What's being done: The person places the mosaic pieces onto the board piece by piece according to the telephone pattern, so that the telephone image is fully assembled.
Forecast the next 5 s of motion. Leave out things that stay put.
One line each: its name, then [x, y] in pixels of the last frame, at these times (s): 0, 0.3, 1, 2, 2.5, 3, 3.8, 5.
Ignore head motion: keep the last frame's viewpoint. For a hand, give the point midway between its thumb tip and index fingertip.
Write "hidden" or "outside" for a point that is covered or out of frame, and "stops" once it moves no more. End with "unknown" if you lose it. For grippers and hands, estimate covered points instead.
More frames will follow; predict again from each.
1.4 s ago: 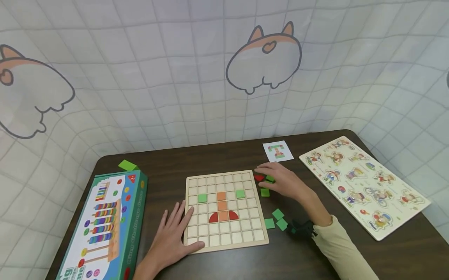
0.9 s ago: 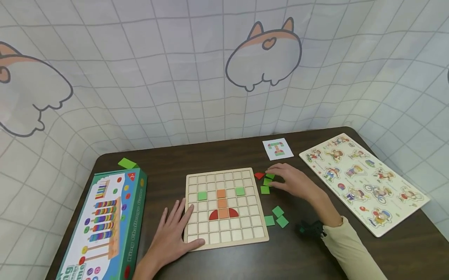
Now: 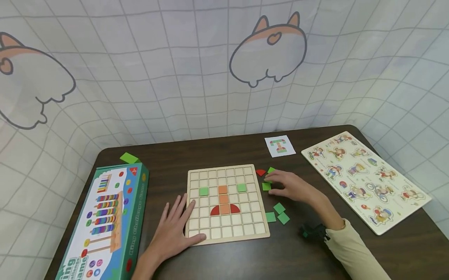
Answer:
lime green square tile: [267, 187] [266, 187] [266, 189] [216, 223] stops
right hand: [265, 185] [265, 189] [267, 193] [216, 220] [215, 221] [215, 221] [268, 181] [271, 188]

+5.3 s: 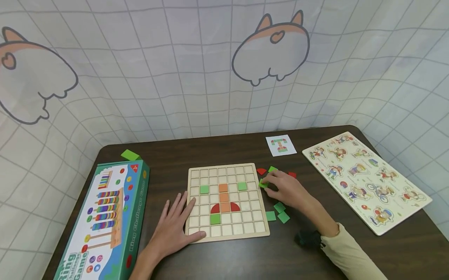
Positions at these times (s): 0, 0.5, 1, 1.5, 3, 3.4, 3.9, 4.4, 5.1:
lime green square tile: [263, 184] [227, 219] stops
lime green square tile: [272, 170] [272, 170] [272, 170] [272, 170] [273, 171] [274, 174] [255, 189] [236, 217] [235, 218]
right hand: [261, 187] [228, 218] [224, 218] [225, 217] [270, 172] [273, 177] [253, 190] [237, 217] [236, 218]

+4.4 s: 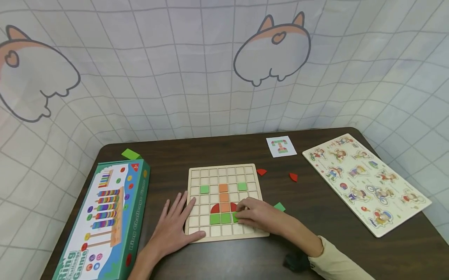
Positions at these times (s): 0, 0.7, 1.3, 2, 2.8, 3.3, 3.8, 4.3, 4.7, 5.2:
dark green square tile: [280, 207] [280, 207] [280, 207] [278, 208] [278, 202] [258, 192] [224, 179] stops
right hand: [237, 217] [236, 218] [273, 202] [279, 208] [277, 203] [257, 192] [225, 180] stops

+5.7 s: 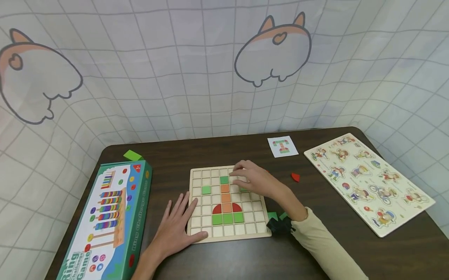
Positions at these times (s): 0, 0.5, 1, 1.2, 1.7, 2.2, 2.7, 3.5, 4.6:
dark green square tile: [283, 215] [283, 215] [285, 219] [285, 218] [286, 218] [286, 220] [283, 206] [235, 180] [233, 180]
right hand: [233, 180] [274, 210] [281, 215] [284, 218] [286, 218] [284, 219] [279, 206] [234, 179] [231, 181]

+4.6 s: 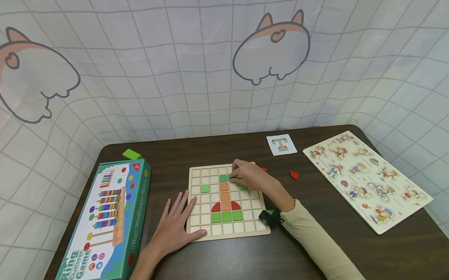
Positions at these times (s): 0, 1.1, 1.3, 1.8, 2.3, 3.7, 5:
dark green square tile: [270, 212] [271, 215] [271, 215] [271, 215] [273, 216] [268, 208] [213, 179]
right hand: [230, 179] [267, 209] [270, 213] [268, 217] [270, 216] [265, 207] [213, 180]

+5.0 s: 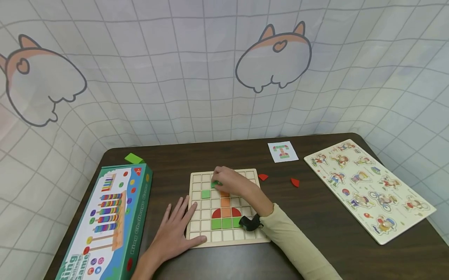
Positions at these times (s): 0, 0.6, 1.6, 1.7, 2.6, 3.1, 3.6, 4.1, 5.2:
red quarter-circle tile: [295, 183] [295, 183] [295, 183] [295, 183] [294, 182] [295, 183] [295, 184] hidden [242, 183]
right hand: [214, 185] [214, 186] [269, 177] [281, 178] [289, 180] [291, 181] [292, 181] [283, 179] [240, 182]

